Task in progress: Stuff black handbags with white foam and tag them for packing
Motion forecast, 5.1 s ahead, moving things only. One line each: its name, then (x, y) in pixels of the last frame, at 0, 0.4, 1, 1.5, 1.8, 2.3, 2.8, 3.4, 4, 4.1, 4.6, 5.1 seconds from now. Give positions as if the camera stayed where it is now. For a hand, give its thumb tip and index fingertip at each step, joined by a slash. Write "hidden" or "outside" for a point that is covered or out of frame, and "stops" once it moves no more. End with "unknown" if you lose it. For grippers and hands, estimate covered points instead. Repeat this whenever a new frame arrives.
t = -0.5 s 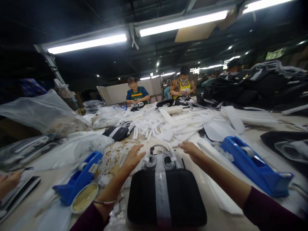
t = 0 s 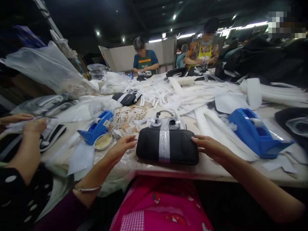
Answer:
black handbag with wrapped handles: (167, 144) (166, 144) (165, 150) (168, 148) (170, 147) (173, 144) (173, 144) (176, 142) (175, 141) (172, 140) (168, 137) (170, 139)
left hand: (140, 142)/(138, 137) (147, 141)/(147, 137) (171, 123)/(180, 121) (184, 127)/(189, 129) (186, 128)/(190, 132) (192, 131)/(189, 136) (191, 129)/(190, 134) (197, 139)/(198, 135) (195, 144)/(190, 137) (195, 144)/(190, 137) (194, 141)/(184, 139) (192, 145)/(183, 139)
right hand: (191, 139)/(188, 140) (186, 142)/(184, 141) (187, 143)/(185, 136) (190, 150)/(193, 137) (194, 146)/(197, 139) (195, 143)/(195, 138) (189, 145)/(196, 135) (187, 148)/(197, 139) (190, 130)/(184, 126) (187, 130)/(182, 124) (180, 133)/(179, 133) (190, 108)/(189, 106)

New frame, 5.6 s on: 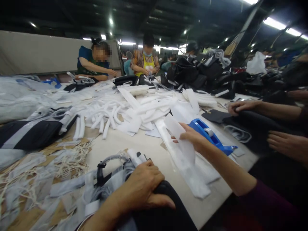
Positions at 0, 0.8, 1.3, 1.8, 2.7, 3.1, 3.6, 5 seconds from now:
black handbag with wrapped handles: (142, 207) (157, 212) (154, 220) (155, 226) (154, 224) (152, 221) outside (145, 228)
flat white foam strip: (182, 141) (178, 200) (184, 206) (186, 209) (179, 199) hidden hidden hidden
left hand: (177, 213)/(159, 192) (180, 209)/(167, 190) (175, 201)/(172, 171) (178, 207)/(173, 183) (180, 211)/(173, 184) (181, 205)/(168, 185) unknown
right hand: (178, 138)/(175, 124) (168, 180)/(168, 174) (181, 185)/(169, 177) (190, 204)/(187, 207) (181, 204)/(179, 196) (179, 204)/(179, 207) (166, 168)/(162, 157) (150, 174)/(157, 151)

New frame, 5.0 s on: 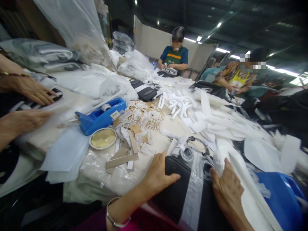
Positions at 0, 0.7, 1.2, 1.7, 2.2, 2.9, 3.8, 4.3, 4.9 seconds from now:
black handbag with wrapped handles: (193, 191) (191, 193) (189, 183) (191, 175) (194, 170) (193, 168) (193, 195) (186, 191) (190, 196)
flat white foam strip: hidden hidden hidden hidden (248, 117) (248, 117) (144, 146) (145, 184) (146, 183)
left hand: (177, 178)/(167, 154) (166, 180)/(161, 158) (169, 177)/(161, 154) (175, 176)/(169, 153) unknown
right hand: (214, 168)/(226, 159) (160, 155)/(165, 162) (161, 155)/(164, 162) (161, 156)/(166, 161) (159, 157)/(167, 158) (159, 149)/(162, 153) (172, 155)/(177, 165) (176, 157)/(176, 165) (168, 155)/(169, 164)

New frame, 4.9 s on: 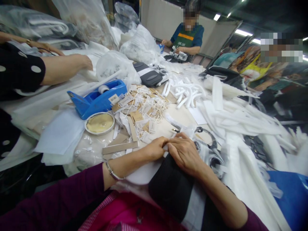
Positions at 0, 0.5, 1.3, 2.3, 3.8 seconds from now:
black handbag with wrapped handles: (193, 192) (186, 197) (191, 192) (193, 193) (201, 192)
flat white foam strip: (144, 172) (148, 168) (162, 154) (156, 151) hidden
left hand: (170, 151)/(175, 148) (131, 175)/(152, 172) (160, 162)/(156, 164) (162, 178)/(162, 157) (180, 161)/(170, 142)
right hand: (170, 145)/(171, 155) (165, 145)/(171, 157) (166, 149)/(175, 153) (162, 146)/(168, 153) (205, 128)/(199, 123)

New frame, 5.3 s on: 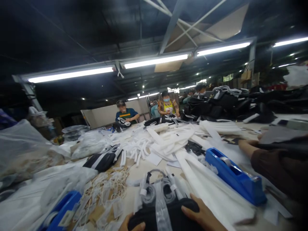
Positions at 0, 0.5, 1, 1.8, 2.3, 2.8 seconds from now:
black handbag with wrapped handles: (163, 217) (162, 220) outside (162, 222) (163, 225) outside
right hand: (184, 209)/(188, 199) (180, 206)/(179, 205) (178, 203)/(179, 203) (179, 206)/(178, 206) (179, 207)/(178, 210) (182, 206)/(185, 191)

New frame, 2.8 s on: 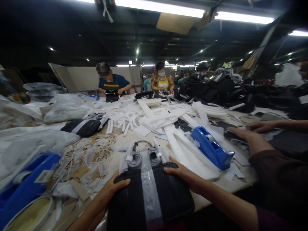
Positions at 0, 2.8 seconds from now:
black handbag with wrapped handles: (150, 191) (83, 121)
left hand: (130, 177)/(130, 166) (75, 114)/(70, 112)
right hand: (166, 169)/(168, 157) (95, 115)/(100, 113)

